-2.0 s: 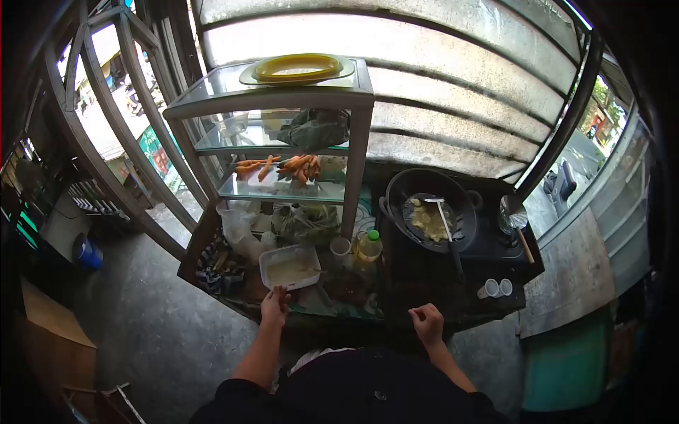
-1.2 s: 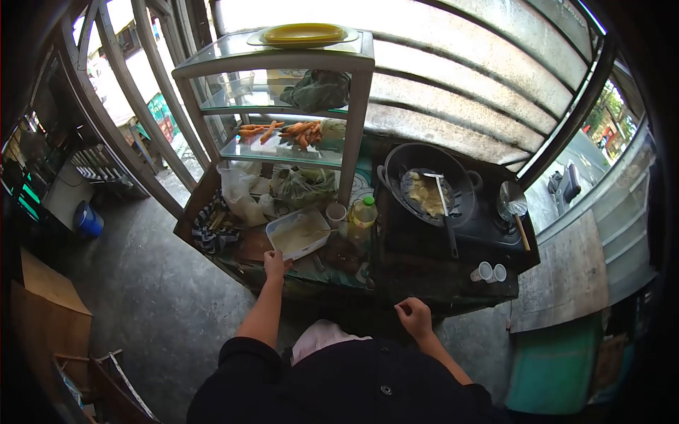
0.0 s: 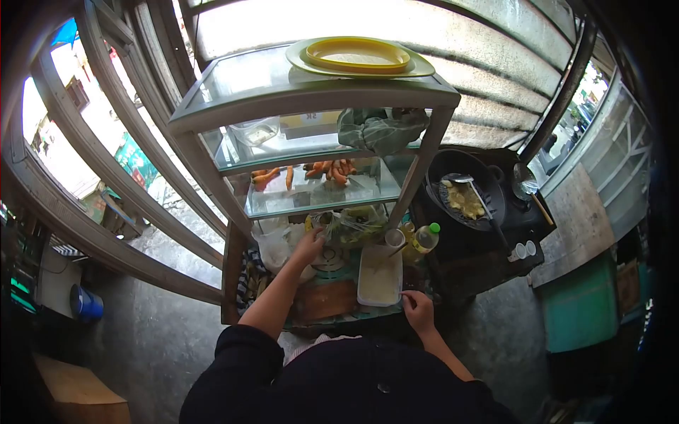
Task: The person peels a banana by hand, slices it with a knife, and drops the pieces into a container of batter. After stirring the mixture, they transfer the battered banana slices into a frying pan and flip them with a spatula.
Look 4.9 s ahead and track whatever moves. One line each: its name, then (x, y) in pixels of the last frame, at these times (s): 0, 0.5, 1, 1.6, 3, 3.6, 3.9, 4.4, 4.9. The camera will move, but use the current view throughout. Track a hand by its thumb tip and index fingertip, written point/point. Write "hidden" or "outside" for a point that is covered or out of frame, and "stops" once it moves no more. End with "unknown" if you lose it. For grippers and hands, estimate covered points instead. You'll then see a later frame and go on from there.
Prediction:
small yellow banana: (311, 223) hidden hidden (298, 241) (252, 245) (256, 239) (259, 242) (259, 258) (262, 275)
left hand: (323, 237)/(321, 230) (326, 224)/(326, 222) (311, 220)/(306, 216) (297, 241)/(297, 239) (242, 235)/(258, 232) (258, 251)/(258, 234) (257, 257)/(254, 240) (246, 258)/(251, 258) (235, 264)/(255, 259)
right hand: (406, 298)/(405, 294) (418, 315)/(417, 312) (419, 309)/(418, 306) (335, 291)/(333, 287) (263, 229)/(270, 230) (264, 231)/(268, 221) (273, 230)/(273, 220) (271, 244)/(273, 231) (278, 254)/(277, 239)

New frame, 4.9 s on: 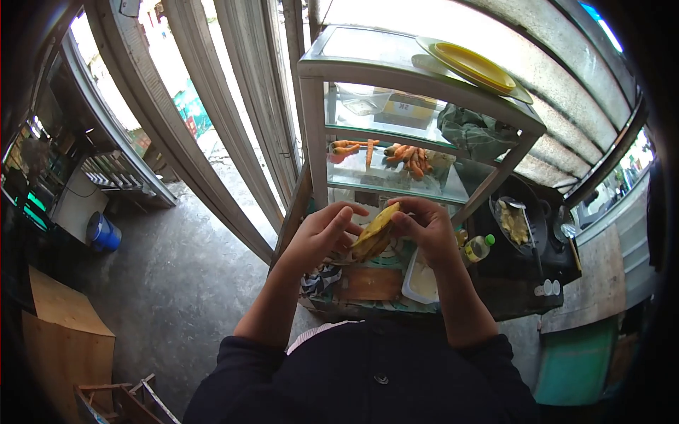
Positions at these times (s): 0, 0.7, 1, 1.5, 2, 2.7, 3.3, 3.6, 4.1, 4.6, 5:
white plastic batter container: (422, 279) (427, 273) (433, 276) (469, 303) (459, 298) (462, 288) (437, 287) (427, 272) stops
small yellow banana: (376, 230) (346, 260) (360, 281) (422, 294) hidden hidden (381, 274) (367, 284) (346, 291) (314, 222) (310, 210)
left hand: (351, 213)/(362, 215) (361, 264)/(355, 264) (373, 287)/(369, 285) (419, 294)/(426, 289) (419, 296)/(423, 292) (424, 298)/(424, 293) (391, 273)/(382, 265) (377, 288)/(373, 278) (346, 281)/(353, 282) (302, 214)/(314, 208) (299, 205)/(312, 193)
right hand: (396, 213)/(392, 201) (440, 287)/(450, 285) (449, 293)/(447, 297) (492, 315)/(492, 321) (485, 305)/(485, 310) (485, 296)/(485, 300) (456, 295)/(459, 298) (440, 289)/(443, 286) (372, 290)/(379, 275) (364, 292)/(368, 277) (369, 299)/(379, 283)

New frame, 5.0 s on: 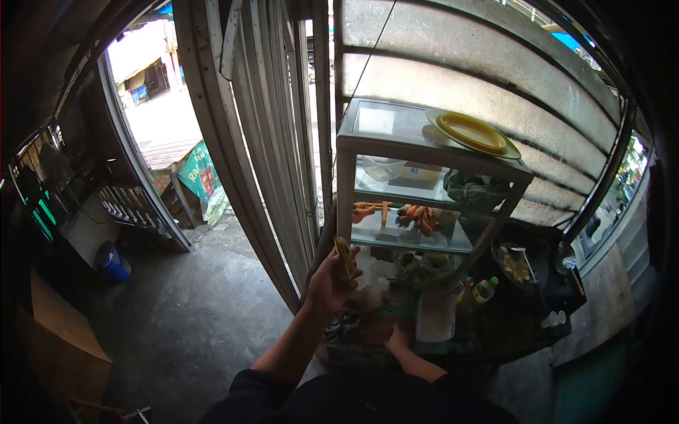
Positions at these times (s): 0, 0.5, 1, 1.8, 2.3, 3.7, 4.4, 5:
small yellow banana: (345, 259) (362, 245) (388, 266) (411, 279) (417, 280) (349, 292) (365, 293) (371, 293)
kitchen knife with dark handle: hidden (421, 326) (363, 303) (384, 282) (430, 250) (353, 297) (349, 324) (350, 312)
left hand: (337, 254)/(346, 245) (351, 250)/(358, 231) (366, 264)/(383, 248) (388, 279)/(400, 265) (399, 290)/(411, 274) (342, 282)/(357, 277) (357, 282)/(373, 278) (361, 284)/(378, 283)
right hand: (385, 343)/(394, 329) (423, 312)/(412, 308) (395, 322)/(394, 278) (415, 309)/(412, 280) (449, 275)/(435, 261) (377, 310)/(377, 276) (376, 334)/(367, 305) (378, 328)/(366, 305)

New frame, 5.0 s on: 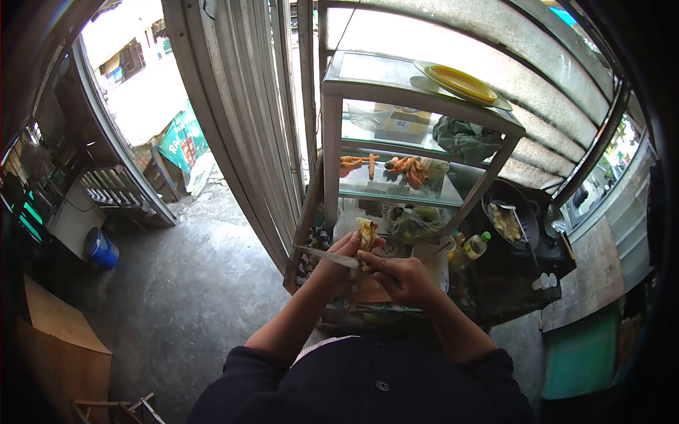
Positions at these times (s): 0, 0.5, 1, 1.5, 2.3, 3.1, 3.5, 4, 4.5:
small yellow banana: (365, 241) (356, 247) (336, 240) (360, 231) (360, 232) (340, 225) (339, 219) (321, 221) (311, 230)
kitchen knife with dark handle: (345, 261) (380, 189) (363, 210) (347, 229) (364, 216) (363, 221) (372, 215) (379, 214) (366, 226)
left hand: (354, 230)/(372, 229) (353, 232)/(371, 238) (333, 228)/(344, 229) (354, 237)/(362, 233) (365, 238)/(352, 225) (331, 225)/(347, 219) (316, 212)/(338, 208) (298, 216)/(315, 210) (300, 226)/(308, 213)
right hand: (375, 278)/(362, 251) (398, 219)/(395, 191) (386, 232)/(372, 218) (378, 247)/(369, 218) (383, 235)/(369, 221) (380, 231)/(359, 224) (387, 230)/(369, 217) (394, 229)/(375, 219) (381, 229)/(367, 234)

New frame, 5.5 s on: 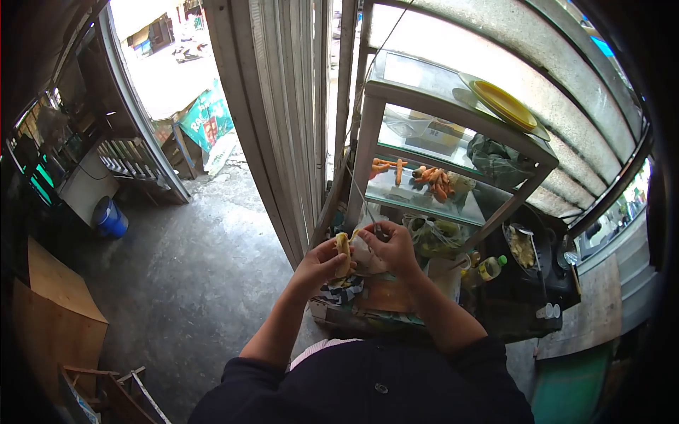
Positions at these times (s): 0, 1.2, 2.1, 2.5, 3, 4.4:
small yellow banana: (342, 254) (350, 258) (342, 261) (337, 261) (361, 288) (390, 296)
kitchen knife with dark handle: (375, 224) (339, 263) (327, 244) (327, 225) (382, 241) (401, 314)
left hand: (342, 253)/(344, 237) (355, 275)/(357, 249) (344, 270)/(344, 245) (340, 263)/(345, 249) (363, 293)/(364, 280) (390, 309)/(389, 287)
right hand: (362, 234)/(363, 236) (363, 272)/(351, 239) (354, 259)/(340, 239) (358, 250)/(337, 232) (394, 265)/(395, 246) (403, 324)/(404, 327)

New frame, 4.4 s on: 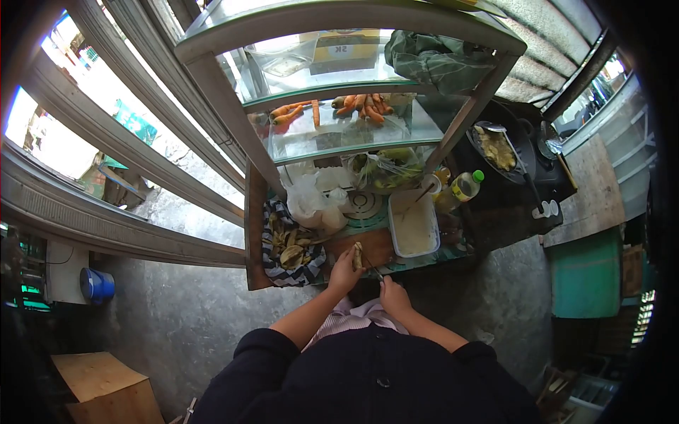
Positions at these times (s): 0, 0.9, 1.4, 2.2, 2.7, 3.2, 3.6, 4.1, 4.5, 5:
left hand: (363, 270)/(352, 246) (364, 273)/(354, 251) (363, 271)/(353, 252) (364, 265)/(356, 253) (363, 265)/(355, 258) stops

